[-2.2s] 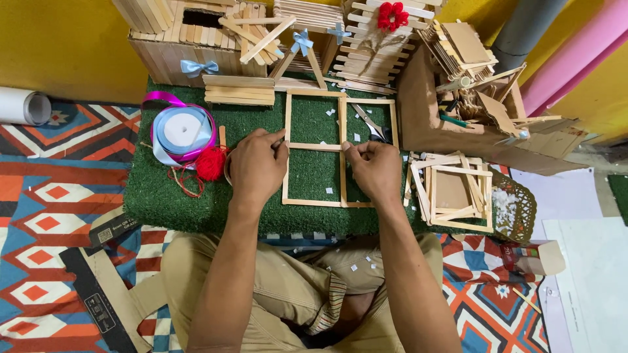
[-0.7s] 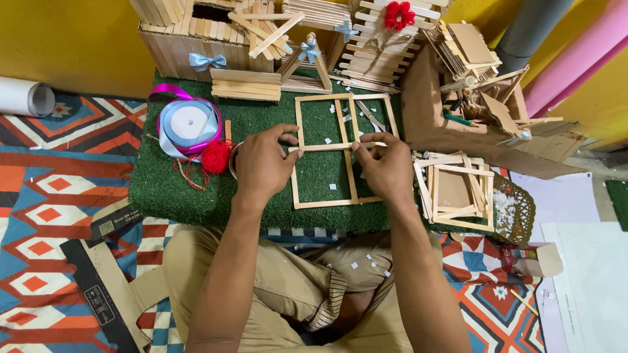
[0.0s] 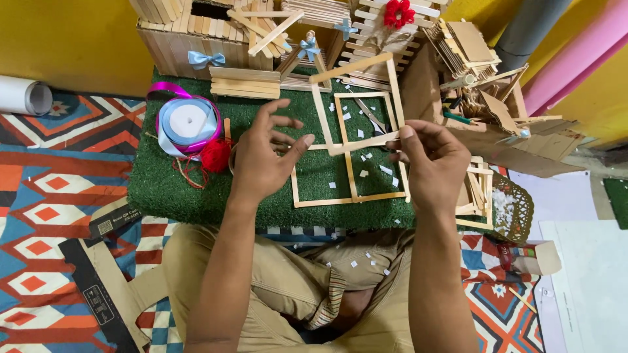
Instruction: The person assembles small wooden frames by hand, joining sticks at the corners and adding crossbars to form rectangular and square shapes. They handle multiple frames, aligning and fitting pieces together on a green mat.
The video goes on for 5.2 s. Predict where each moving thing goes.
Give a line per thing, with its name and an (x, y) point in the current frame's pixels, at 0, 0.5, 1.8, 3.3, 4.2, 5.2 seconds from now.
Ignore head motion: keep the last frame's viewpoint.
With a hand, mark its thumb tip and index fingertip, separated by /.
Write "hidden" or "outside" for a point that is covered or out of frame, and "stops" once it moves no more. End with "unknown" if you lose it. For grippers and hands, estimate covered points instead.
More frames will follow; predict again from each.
single square popsicle-stick frame: (357, 104) (348, 154) (333, 133) (333, 114) (317, 122) (317, 122)
left hand: (310, 138)/(286, 104) (311, 148)/(313, 126) (291, 129)/(287, 125) (302, 143)/(297, 114) (295, 144)/(287, 127) (292, 151)/(286, 131)
right hand: (406, 129)/(408, 125) (403, 130)/(402, 127) (375, 150)/(382, 133) (359, 141)/(366, 133) (347, 151)/(348, 136) (353, 147)/(346, 134)

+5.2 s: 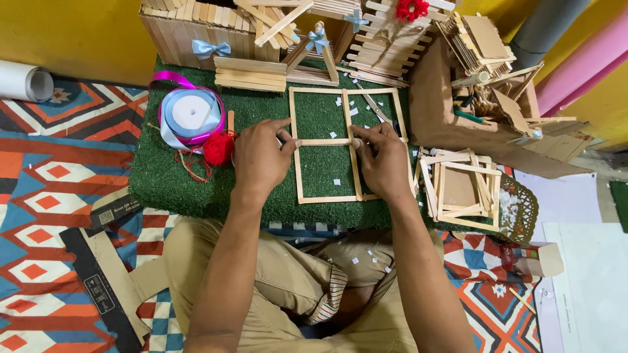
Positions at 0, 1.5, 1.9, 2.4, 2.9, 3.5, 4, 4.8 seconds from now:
single square popsicle-stick frame: (321, 116) (342, 117) (364, 121) (353, 89) (482, 173) (465, 169) (450, 154) (341, 180)
L-shaped three-square popsicle-stick frame: (363, 153) (367, 148) (386, 157) (439, 177) (459, 200) (475, 183) (475, 183) (439, 207)
left hand: (295, 145)/(289, 124) (293, 147)/(294, 133) (319, 139)/(320, 144) (308, 159)/(314, 141) (379, 210)/(387, 197) (376, 213)/(383, 193) (367, 201)/(374, 181) (354, 229)/(345, 180)
right hand: (357, 143)/(351, 129) (358, 145)/(385, 154) (378, 160)/(411, 169) (434, 184)/(455, 178) (455, 208)/(465, 179) (442, 201)/(453, 180) (442, 201)/(462, 174) (425, 210)/(449, 208)

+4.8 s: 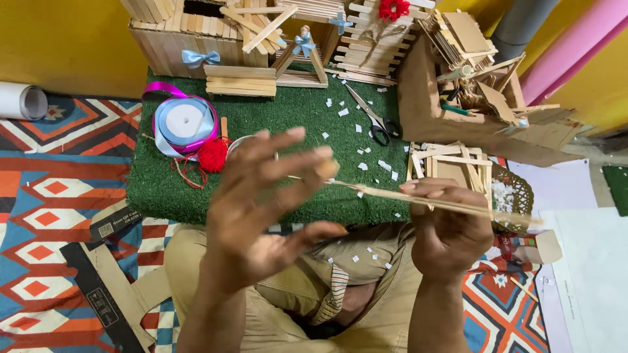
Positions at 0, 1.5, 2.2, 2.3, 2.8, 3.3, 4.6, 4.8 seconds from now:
single square popsicle-stick frame: (329, 176) (336, 184) (306, 167) (317, 165) (307, 161) (288, 149) (294, 193) (302, 193)
L-shaped three-square popsicle-stick frame: (427, 199) (424, 240) (415, 210) (414, 205) (415, 208) (420, 199) (376, 172) (372, 174)
left hand: (344, 224)/(332, 177) (327, 252)/(345, 240) (316, 174)/(336, 165) (315, 179)/(338, 155) (315, 179)/(338, 163) (300, 157)/(322, 145) (283, 161)/(286, 137) (288, 165)/(294, 142)
right hand: (414, 203)/(437, 200) (414, 241)/(423, 243) (403, 213)/(411, 222) (404, 205)/(412, 215) (403, 204)/(411, 208) (397, 208)/(416, 199) (375, 189)/(370, 162) (371, 188)/(367, 160)

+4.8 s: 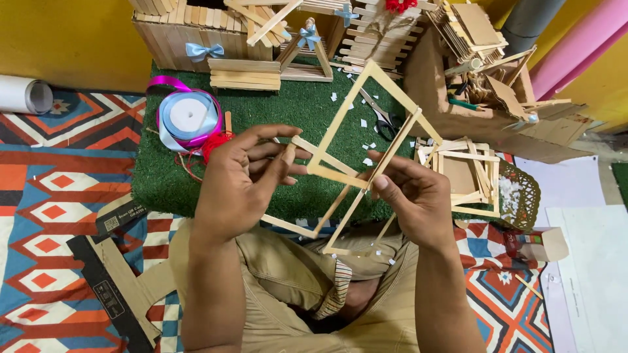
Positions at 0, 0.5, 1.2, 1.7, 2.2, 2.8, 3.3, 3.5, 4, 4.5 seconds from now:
single square popsicle-stick frame: (306, 186) (319, 196) (324, 226) (328, 220) (327, 218) (342, 187) (355, 173) (357, 175) (336, 157) (329, 205)
L-shaped three-square popsicle-stick frame: (378, 167) (387, 168) (425, 213) (419, 203) (419, 200) (435, 227) (433, 239) (432, 239) (427, 197) (440, 177)
left hand: (292, 157)/(298, 134) (304, 182)/(311, 149) (322, 244)/(335, 222) (338, 254)/(334, 208) (324, 226)/(322, 213) (324, 218)/(317, 193) (327, 204)/(325, 200) (318, 196)/(320, 191) (294, 158)/(295, 149) (297, 205)/(318, 210)
right hand: (376, 181)/(372, 153) (381, 186)/(381, 160) (403, 212)/(414, 193) (410, 206)/(419, 188) (399, 208)/(415, 190) (415, 203)/(423, 198) (416, 225)/(424, 226) (417, 225)/(425, 226) (414, 197)/(428, 188) (420, 190)/(437, 181)

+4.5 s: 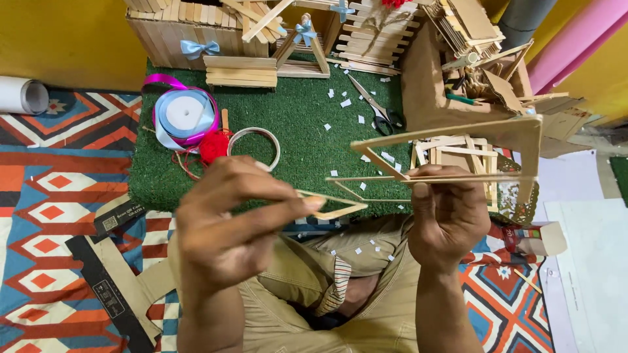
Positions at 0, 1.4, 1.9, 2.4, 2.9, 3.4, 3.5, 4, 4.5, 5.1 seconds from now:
single square popsicle-stick frame: (324, 203) (341, 221) (334, 216) (331, 231) (298, 246) (312, 226) (317, 226) (326, 251) (326, 255) (332, 237)
L-shaped three-square popsicle-stick frame: (437, 172) (424, 217) (423, 217) (429, 212) (441, 193) (431, 173) (421, 178) (425, 225) (430, 248) (435, 233)
left hand: (291, 204)/(313, 209) (338, 251)/(348, 250) (327, 228)/(331, 233) (317, 224)/(329, 231) (334, 203)/(334, 181) (358, 230)/(358, 220) (358, 230)/(358, 222) (367, 234)/(370, 231) (364, 230)/(368, 229) (341, 199)/(357, 203)
right hand: (417, 186)/(434, 176) (400, 208)/(423, 204) (405, 206)/(423, 204) (403, 201)/(427, 201) (418, 197)/(440, 192) (408, 192)/(425, 165) (399, 198)/(413, 172) (400, 208)/(414, 210) (403, 224)/(415, 224) (400, 213)/(426, 215)

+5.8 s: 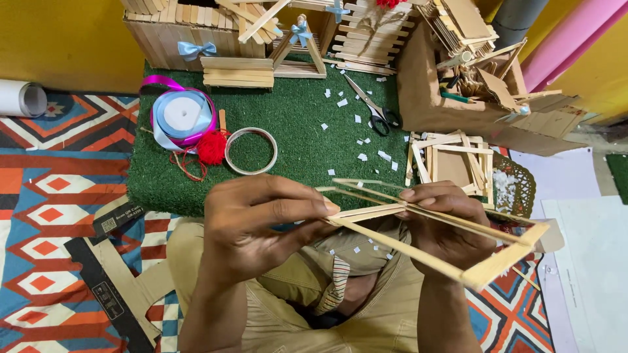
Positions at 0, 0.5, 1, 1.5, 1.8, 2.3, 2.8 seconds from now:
single square popsicle-stick frame: (353, 201) (348, 193) (363, 196) (364, 192) (365, 189) (367, 187) (377, 208)
L-shaped three-square popsicle-stick frame: (432, 221) (432, 223) (422, 151) (426, 137) (426, 136) (432, 135) (480, 190)
left hand: (332, 224)/(330, 209) (326, 214)/(322, 206) (324, 170)/(289, 97) (344, 185)/(342, 168) (339, 181)/(342, 169) (338, 186)/(340, 177) (373, 246)/(385, 236)
right hand: (401, 208)/(429, 208) (397, 206)/(430, 210) (412, 174)/(426, 168) (417, 155)/(423, 148) (414, 155)/(422, 146) (421, 157)/(431, 147) (456, 183)/(461, 161)

